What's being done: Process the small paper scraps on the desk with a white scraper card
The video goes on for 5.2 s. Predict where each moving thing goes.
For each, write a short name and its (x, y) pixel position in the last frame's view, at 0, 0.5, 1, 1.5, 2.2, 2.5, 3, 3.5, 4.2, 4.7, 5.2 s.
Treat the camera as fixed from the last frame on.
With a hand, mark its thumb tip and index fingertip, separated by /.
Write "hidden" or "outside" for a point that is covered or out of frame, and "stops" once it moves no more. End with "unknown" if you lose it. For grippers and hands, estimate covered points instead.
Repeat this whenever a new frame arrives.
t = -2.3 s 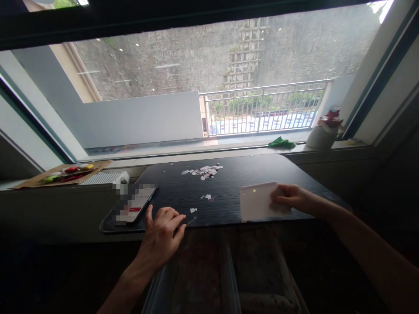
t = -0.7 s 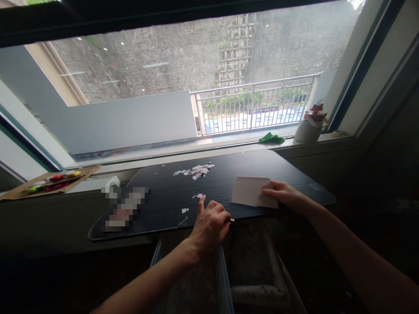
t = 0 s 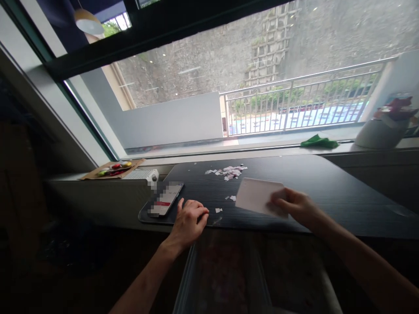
white scraper card: (260, 196) (252, 198) (254, 196) (300, 201) (298, 212) (265, 189) (253, 199) (274, 202) (305, 205) (301, 212) (275, 190)
small white paper scrap: (218, 210) (231, 214) (231, 216) (272, 224) hidden hidden hidden hidden hidden hidden hidden
small white paper scrap: (232, 198) (232, 198) (232, 198) (232, 198) (232, 198) (232, 198) (227, 209) (247, 215) (278, 224) (277, 228) hidden
left hand: (205, 213)/(209, 215) (203, 220)/(208, 219) stops
right hand: (269, 199)/(271, 199) (260, 199)/(262, 198) (258, 200)/(261, 198) (309, 202)/(313, 201) (308, 211)/(306, 209) (271, 191)/(275, 190) (262, 200)/(265, 201) unknown

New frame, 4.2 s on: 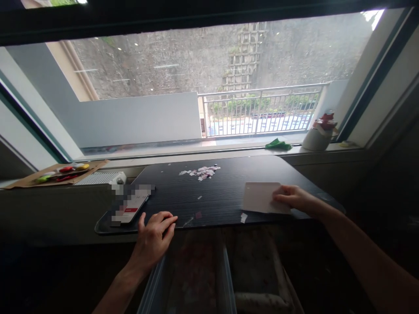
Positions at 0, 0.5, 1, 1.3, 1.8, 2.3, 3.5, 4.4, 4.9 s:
white scraper card: (264, 198) (261, 204) (242, 187) (213, 186) (223, 197) (223, 208) (216, 177) (178, 166) (167, 168)
left hand: (171, 224)/(178, 220) (171, 224)/(178, 220) (172, 224)/(180, 220) (172, 224)/(180, 219) (174, 225)/(181, 221) (174, 226)/(181, 221) (179, 211)/(183, 214) (181, 214)/(187, 215) (183, 211)/(186, 215)
right hand: (271, 198)/(272, 196) (268, 204)/(266, 203) (247, 189)/(250, 188) (219, 188)/(220, 185) (228, 198)/(229, 196) (228, 209)/(231, 207) (225, 181)/(223, 180) (183, 168)/(182, 167) (169, 176)/(169, 171)

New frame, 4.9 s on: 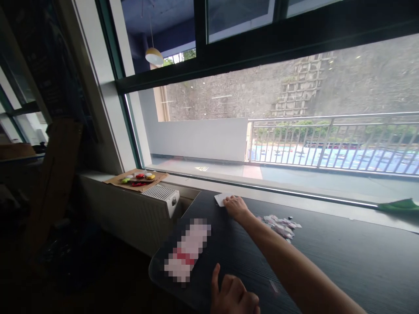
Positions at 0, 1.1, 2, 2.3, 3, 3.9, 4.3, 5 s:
white scraper card: (222, 200) (239, 192) (237, 204) (241, 200) (292, 212) (336, 240) (371, 224) (366, 232)
pile of paper scraps: (280, 226) (280, 226) (280, 226) (280, 226) (281, 232) (282, 236) stops
left hand: (251, 294)/(253, 301) (258, 300)/(254, 305) (257, 301)/(254, 305) (255, 299)/(255, 307) (248, 306)/(256, 307) stops
right hand: (223, 211)/(223, 203) (242, 192)/(241, 191) (241, 204)/(240, 203) (250, 202)/(248, 200) (302, 217)/(295, 215) (365, 247)/(347, 237) (389, 230)/(374, 226) (378, 237)/(371, 238)

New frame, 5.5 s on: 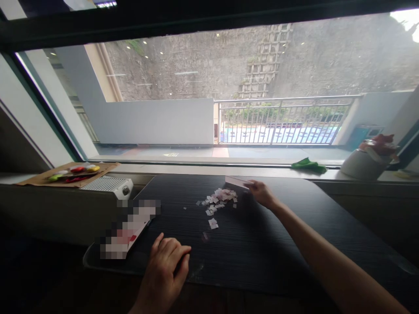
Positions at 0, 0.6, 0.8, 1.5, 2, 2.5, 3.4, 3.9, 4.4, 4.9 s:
white scraper card: (238, 183) (243, 203) (273, 245) (289, 303) outside outside outside outside outside (267, 240)
pile of paper scraps: (221, 199) (221, 212) stops
left hand: (185, 254)/(191, 252) (185, 252)/(190, 251) (185, 251)/(190, 251) (208, 259)/(212, 257) (204, 262)/(210, 259) (201, 264)/(207, 260) outside outside outside (188, 253)/(193, 254)
right hand: (249, 186)/(242, 186) (258, 205)/(247, 204) (301, 246)/(284, 241) unknown

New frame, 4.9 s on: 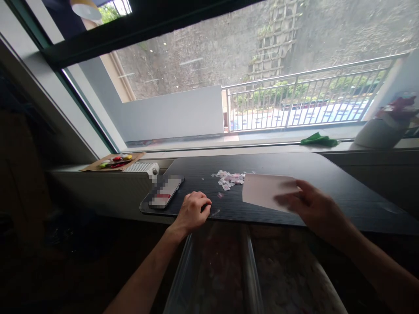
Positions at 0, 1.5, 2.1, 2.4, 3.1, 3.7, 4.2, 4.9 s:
white scraper card: (268, 192) (244, 200) (243, 204) (243, 201) (258, 175) (249, 175) (249, 179) (255, 184)
left hand: (209, 206)/(212, 207) (205, 198)/(209, 199) (205, 199)/(209, 200) (205, 198)/(209, 199) (205, 198)/(209, 199) (207, 202)/(210, 201) stops
right hand: (285, 196)/(279, 188) (254, 199)/(248, 194) (253, 203)/(246, 195) (253, 199)/(247, 190) (264, 181)/(267, 178) (258, 182)/(256, 177) (260, 183)/(259, 180) (269, 185)/(265, 182)

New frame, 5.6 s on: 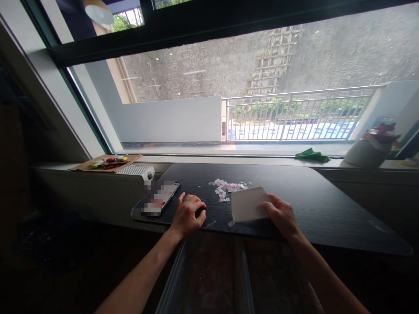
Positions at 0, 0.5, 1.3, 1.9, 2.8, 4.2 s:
white scraper card: (249, 204) (246, 205) (240, 209) (241, 190) (257, 188) (255, 192)
right hand: (264, 202)/(258, 196) (258, 202)/(253, 194) (252, 207)/(247, 199) (253, 195)/(250, 190) (264, 194)/(261, 189) (268, 196)/(263, 191)

